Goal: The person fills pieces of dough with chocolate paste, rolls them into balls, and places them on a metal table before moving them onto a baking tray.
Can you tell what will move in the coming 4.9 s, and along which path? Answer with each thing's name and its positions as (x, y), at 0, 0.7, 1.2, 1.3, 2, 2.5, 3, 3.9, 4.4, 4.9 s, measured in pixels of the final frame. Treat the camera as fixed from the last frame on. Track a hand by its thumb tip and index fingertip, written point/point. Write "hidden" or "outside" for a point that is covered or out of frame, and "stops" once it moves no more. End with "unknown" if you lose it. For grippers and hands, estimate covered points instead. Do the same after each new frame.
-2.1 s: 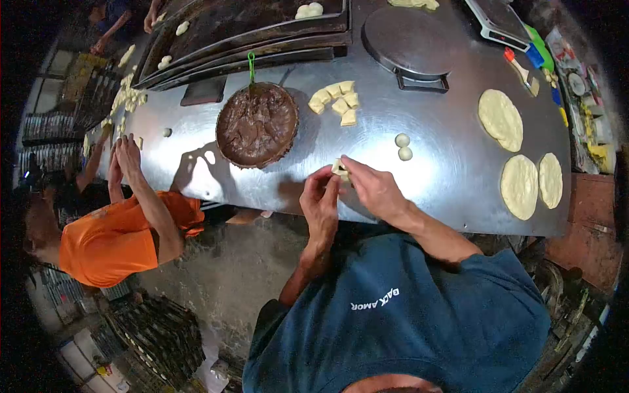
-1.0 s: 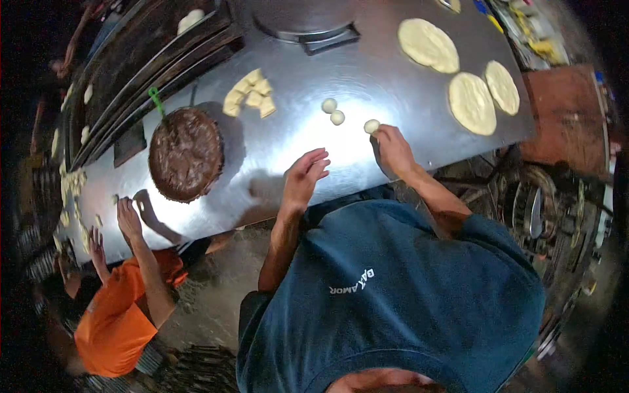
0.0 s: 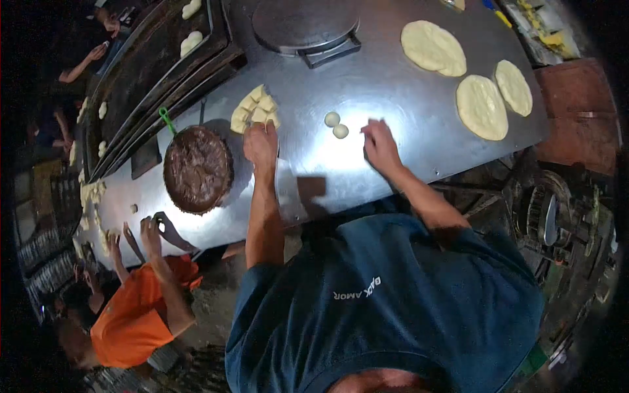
small dough piece: (271, 120) (303, 168) (283, 169) (263, 174) (213, 192) (241, 193) (270, 199) (285, 178) (390, 148) (392, 140)
small dough piece: (258, 115) (258, 115) (258, 115) (258, 115) (258, 115) (258, 115) (258, 115) (258, 115) (265, 120) (319, 165)
left hand: (272, 126)/(264, 131) (302, 174)/(299, 170) (279, 183)/(283, 169) (273, 192)/(268, 178) (226, 238)/(224, 231) (231, 210)/(231, 204) (263, 200)/(261, 193) (284, 180)/(290, 165) (267, 121)/(257, 119) (312, 160)/(308, 155)
right hand: (372, 134)/(371, 126) (310, 166)/(305, 153) (285, 162)/(277, 147) (262, 169)/(259, 151) (213, 188)/(205, 193) (242, 192)/(226, 188) (273, 195)/(270, 189) (296, 183)/(294, 180) (400, 162)/(395, 156) (383, 137)/(383, 134)

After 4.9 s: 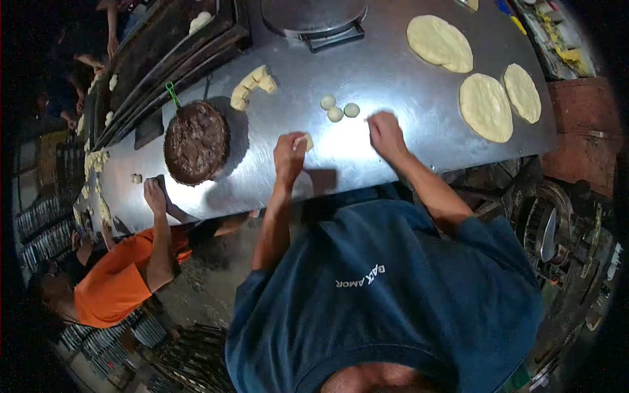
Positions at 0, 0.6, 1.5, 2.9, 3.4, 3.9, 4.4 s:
filled dough ball: (328, 102) (328, 102) (347, 118) (153, 50) hidden hidden hidden
filled dough ball: (335, 114) (335, 114) (349, 129) hidden hidden hidden hidden
small dough piece: (306, 142) (298, 128) (298, 128) (187, 213) (161, 223) (221, 158) (209, 163)
left hand: (303, 140)/(300, 135) (329, 100)/(326, 84) (342, 126)/(334, 89) (213, 208)/(213, 202) (184, 216)/(187, 211) (256, 150)/(255, 140) (264, 172)/(252, 159)
right hand: (376, 122)/(376, 120) (385, 118)/(386, 104) (353, 132)/(347, 99) (150, 62)/(152, 55) (145, 72)/(139, 58) (271, 144)/(271, 140) (249, 144)/(250, 122)

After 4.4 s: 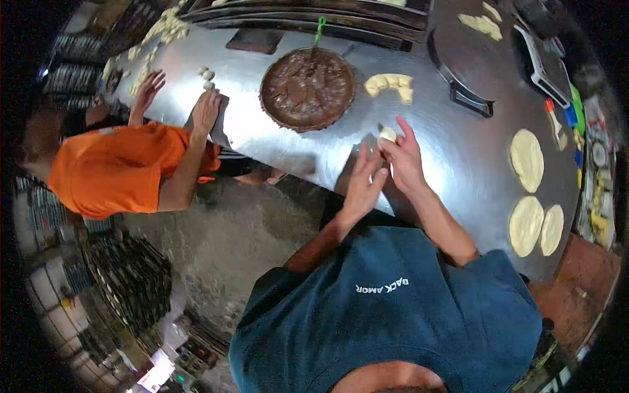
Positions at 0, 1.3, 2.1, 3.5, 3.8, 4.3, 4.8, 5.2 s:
small dough piece: (387, 136) (390, 144) (341, 130) hidden (421, 137) (400, 119) stops
small dough piece: (405, 95) (405, 95) (405, 95) (354, 167) (322, 161) (393, 158) (406, 152) (310, 105)
left hand: (379, 168)/(372, 149) (378, 157)/(379, 146) (342, 137)/(349, 128) (355, 163)/(354, 155) (320, 158)/(319, 152) (390, 152)/(391, 144) (406, 166)/(405, 149) (313, 169)/(310, 155)
right hand: (387, 138)/(394, 119) (397, 156)/(398, 133) (350, 138)/(351, 131) (425, 164)/(424, 161) (423, 140)/(429, 128) (401, 159)/(401, 149) (418, 152)/(418, 135) (318, 106)/(302, 93)

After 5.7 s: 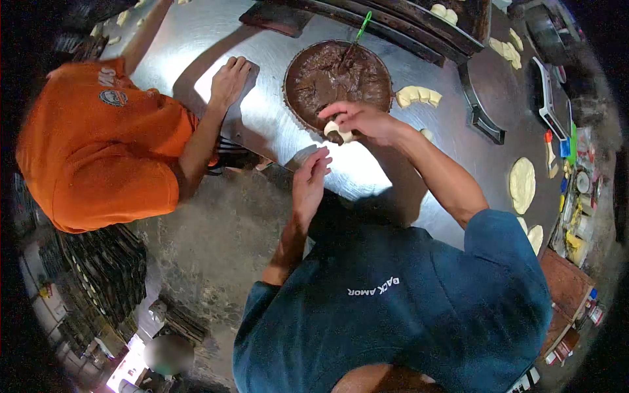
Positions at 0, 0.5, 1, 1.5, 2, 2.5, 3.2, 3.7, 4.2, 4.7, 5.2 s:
small dough piece: (338, 132) (411, 160) (413, 192) (383, 160) (448, 191) (449, 195) (450, 200) (427, 136) stops
segmented dough strip: (418, 94) (418, 94) (418, 94) (418, 94) (418, 94) (418, 94) (418, 94) (418, 94) (458, 109) (432, 165) (449, 188)
left hand: (323, 161)/(325, 151) (394, 169)/(393, 160) (406, 184)/(410, 178) (377, 155)/(383, 146) (436, 196)/(430, 181) (382, 203)/(379, 193) (368, 200)/(367, 193) (375, 167)/(376, 155) (442, 113)/(442, 108) (444, 169)/(442, 157) (417, 185)/(418, 163)
right hand: (343, 126)/(324, 114) (422, 167)/(417, 149) (422, 187)/(421, 179) (396, 162)/(398, 155) (450, 203)/(453, 198) (457, 194)/(456, 192) (453, 202)/(457, 192) (442, 105)/(447, 97) (483, 122)/(481, 111) (444, 192)/(443, 172) (469, 184)/(460, 177)

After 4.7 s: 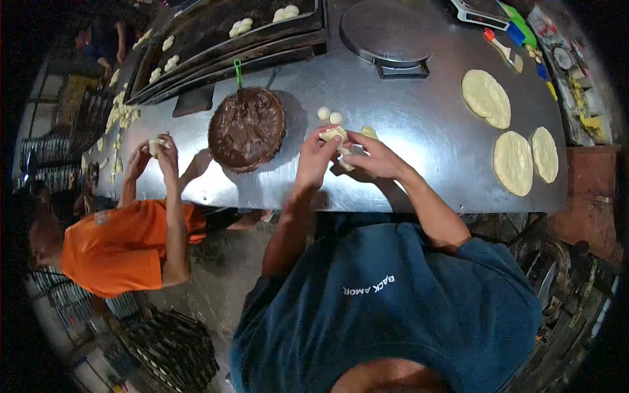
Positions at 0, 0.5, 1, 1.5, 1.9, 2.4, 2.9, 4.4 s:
segmented dough strip: (336, 140) (368, 150) (417, 83) (364, 185) (364, 185) (364, 185) hidden hidden
small dough piece: (369, 132) (369, 132) (369, 132) (371, 138) (350, 168) (346, 158) (316, 149) (309, 154)
small dough piece: hidden (358, 160) (342, 150) stops
left hand: (335, 136)/(334, 128) (335, 166)/(324, 147) (309, 179)/(310, 170) (298, 180)/(296, 172) (336, 163)/(341, 156) (337, 164)/(335, 156) (312, 164)/(313, 151) (300, 164)/(298, 157)
right hand: (349, 156)/(346, 140) (379, 132)/(368, 133) (405, 80)/(402, 69) (365, 141)/(364, 136) (356, 146)/(348, 148) (346, 165)/(341, 155) (317, 141)/(315, 128) (313, 162)/(305, 141)

